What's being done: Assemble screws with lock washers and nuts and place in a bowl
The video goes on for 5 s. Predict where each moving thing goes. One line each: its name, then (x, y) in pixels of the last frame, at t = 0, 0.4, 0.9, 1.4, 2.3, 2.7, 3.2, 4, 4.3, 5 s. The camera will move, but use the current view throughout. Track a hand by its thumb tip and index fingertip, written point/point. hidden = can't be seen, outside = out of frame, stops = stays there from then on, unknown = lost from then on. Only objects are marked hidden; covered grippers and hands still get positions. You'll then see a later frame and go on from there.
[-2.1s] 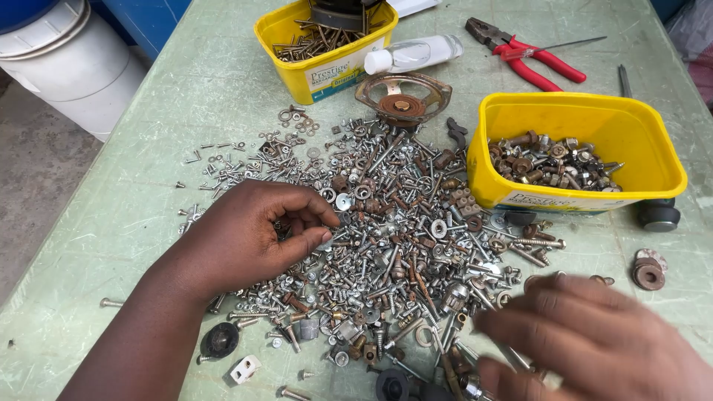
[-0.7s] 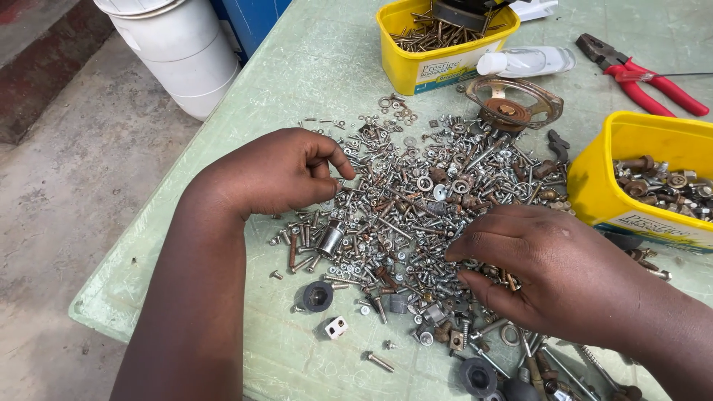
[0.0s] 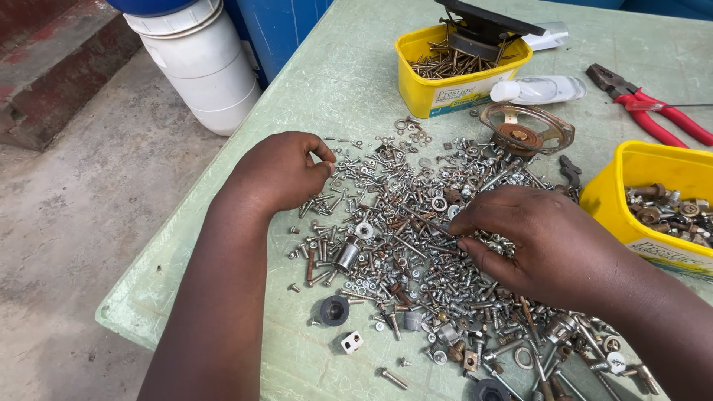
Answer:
short silver screw: hidden hidden hidden hidden hidden hidden hidden (417, 178) (427, 181) (452, 188)
tarnished brown washer: hidden hidden hidden hidden hidden hidden hidden (453, 200) (457, 172) (452, 184)
left hand: (328, 167)/(332, 168) (347, 184)/(347, 173) (361, 207)/(362, 198) (410, 199)/(425, 171) (399, 198)/(436, 151) (398, 198)/(437, 168) (400, 175)/(432, 160) (417, 189)/(436, 159) (437, 177)/(446, 141) (450, 195)/(448, 114)
right hand: (462, 244)/(450, 233) (439, 190)/(422, 174) (438, 232)/(417, 202) (509, 264)/(486, 217) (514, 298)/(492, 263) (517, 299)/(495, 261) (517, 297)/(497, 263) (462, 198)/(454, 196) (464, 170)/(460, 169) (453, 196)/(444, 187)

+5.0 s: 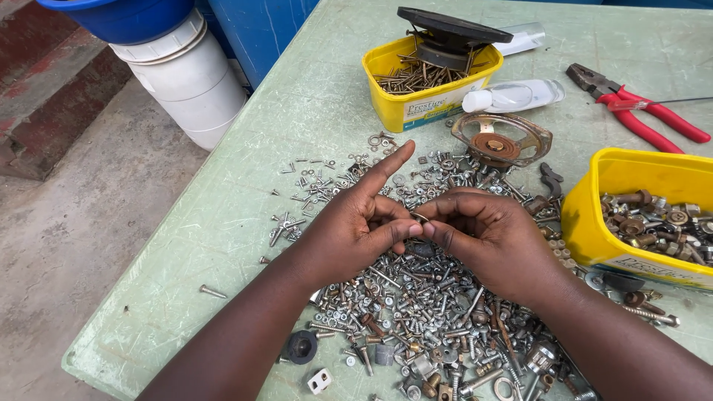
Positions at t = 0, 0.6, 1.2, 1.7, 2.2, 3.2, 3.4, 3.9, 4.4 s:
short silver screw: (419, 223) (433, 217) (422, 216) (357, 174) (332, 152) hidden hidden hidden hidden
tarnished brown washer: (420, 217) (435, 212) (423, 214) (356, 172) (333, 151) (360, 178) (378, 192) (383, 217) (385, 218)
left hand: (416, 231)/(410, 143) (425, 223)/(427, 212) (418, 218)/(425, 202) (360, 179)/(350, 168) (323, 157)/(334, 134) (359, 187)/(374, 163) (379, 200)/(390, 181) (385, 225)/(395, 211) (383, 227)/(392, 214)
right hand: (423, 229)/(413, 219) (441, 219)/(436, 200) (442, 219)/(429, 207) (470, 203)/(454, 195) (452, 169)/(440, 159) (543, 182)/(533, 166) (660, 241)/(641, 219) outside/(685, 299) (663, 317)/(636, 296)

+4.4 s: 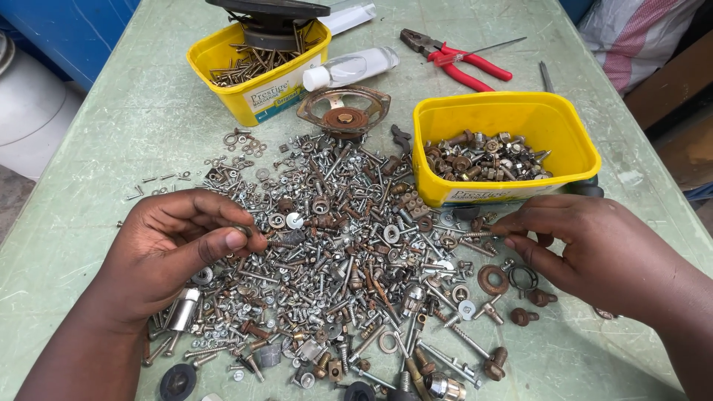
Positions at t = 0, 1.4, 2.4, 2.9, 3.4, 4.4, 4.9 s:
tarnished brown washer: (241, 232) (266, 258) (272, 286) (291, 270) (298, 259) (328, 252) (331, 253)
small silver hex nut: hidden hidden hidden hidden (338, 269) (339, 240) (344, 244)
left hand: (240, 241)/(248, 224) (268, 270)/(281, 260) (274, 307)/(288, 289) (295, 291)/(287, 265) (297, 265)/(295, 249) (320, 264)/(325, 243) (322, 258)/(321, 238)
right hand: (511, 245)/(492, 233) (379, 307)/(361, 301) (368, 329)/(352, 322) (358, 331)/(372, 328) (338, 278)/(343, 272) (346, 250)/(335, 231) (349, 255)/(336, 240)

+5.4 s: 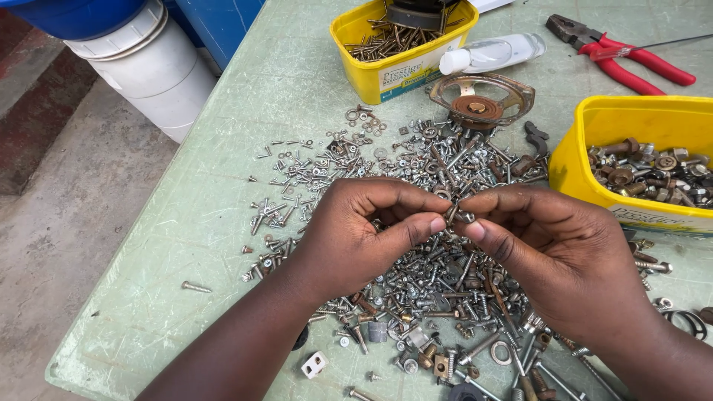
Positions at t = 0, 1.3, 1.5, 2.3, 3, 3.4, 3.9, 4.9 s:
short silver screw: (451, 216) (459, 245) (458, 248) (462, 278) (459, 277) (454, 282) (456, 285) (453, 279)
tarnished brown washer: (451, 215) (460, 247) (459, 250) (464, 278) (461, 277) (456, 282) (458, 285) (455, 279)
small silver hex nut: (468, 217) (468, 227) (465, 237) (471, 265) (469, 265) (463, 268) (466, 273) (462, 268)
left hand: (441, 223)/(450, 208) (460, 255)/(455, 237) (453, 257)/(454, 241) (452, 283)/(463, 259) (448, 283)/(460, 263) (445, 289)/(453, 267) (446, 290)/(456, 271) (444, 285)/(453, 263)
right hand: (470, 232)/(461, 206) (472, 240)/(462, 218) (473, 248)/(455, 229) (480, 274)/(469, 265) (483, 242)/(471, 269) (473, 272)/(471, 285) (484, 255)/(473, 272) (477, 271)/(459, 267)

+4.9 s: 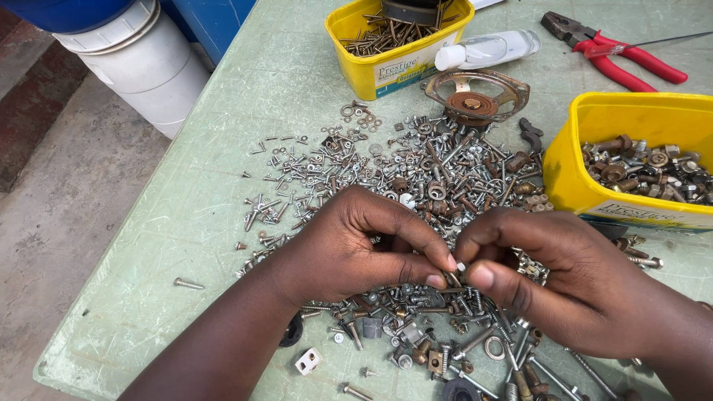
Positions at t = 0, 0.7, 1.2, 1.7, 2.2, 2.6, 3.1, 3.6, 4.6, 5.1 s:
short silver screw: (451, 278) (452, 277) (454, 280) (455, 282) (454, 279) (453, 277) (455, 279) (452, 273) (452, 255) (454, 234)
tarnished brown washer: (453, 278) (455, 278) (456, 280) (458, 282) (456, 280) (455, 277) (457, 279) (455, 272) (455, 254) (458, 234)
small silver hex nut: (460, 267) (460, 267) (463, 273) (462, 272) (463, 272) (461, 272) (463, 274) (462, 268) (462, 251) (463, 232)
left hand: (442, 285)/(451, 263) (441, 284)/(451, 265) (443, 285)/(453, 265) (444, 284)/(454, 264) (442, 280)/(453, 263) (441, 279)/(453, 262) (443, 282)/(453, 263) (443, 274)/(453, 255) (441, 259)/(441, 236) (451, 241)/(452, 223)
right hand: (476, 271)/(457, 267) (480, 270)/(464, 248) (482, 254)/(481, 278) (469, 279)/(459, 269) (476, 264)/(458, 267) (469, 276)/(456, 261) (479, 266)/(467, 278) (466, 276)/(452, 255) (479, 253)/(451, 250) (473, 235)/(464, 238)

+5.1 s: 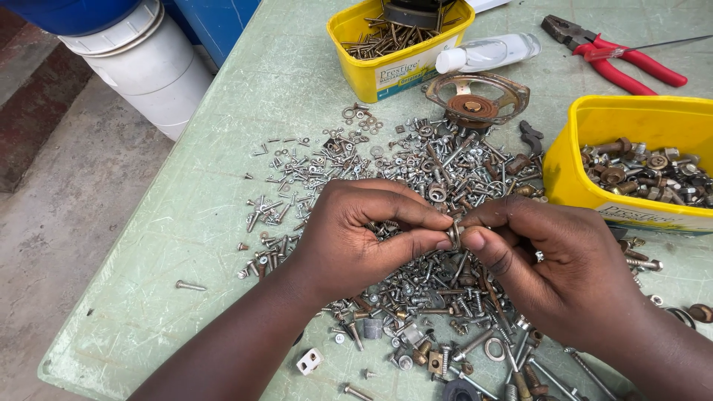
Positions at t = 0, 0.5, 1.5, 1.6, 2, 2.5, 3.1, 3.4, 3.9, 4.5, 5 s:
short silver screw: (452, 234) (457, 231) (458, 243) (457, 243) (455, 243) (530, 190) hidden hidden hidden hidden hidden
tarnished brown washer: (457, 234) (460, 231) (461, 243) (460, 243) (459, 243) (532, 190) hidden hidden hidden hidden hidden
small silver hex nut: (461, 232) (466, 230) (466, 243) (465, 241) (464, 243) (536, 189) hidden hidden hidden hidden hidden
left hand: (449, 241)/(450, 222) (455, 237)/(454, 222) (453, 251)/(456, 233) (455, 247)/(454, 231) (452, 252)/(452, 235) (437, 230)/(439, 206) (373, 238)/(376, 230) (360, 257)/(369, 246) (351, 266)/(365, 244) (351, 266)/(361, 242) (351, 265)/(357, 243)
right hand: (471, 235)/(463, 238) (479, 247)/(474, 225) (482, 246)/(469, 241) (471, 261)/(474, 233) (470, 258)/(466, 231) (543, 202)/(541, 184) (552, 216)/(540, 184) (428, 271)/(422, 271) (432, 275)/(426, 250) (442, 262)/(441, 256) (416, 277)/(415, 265)

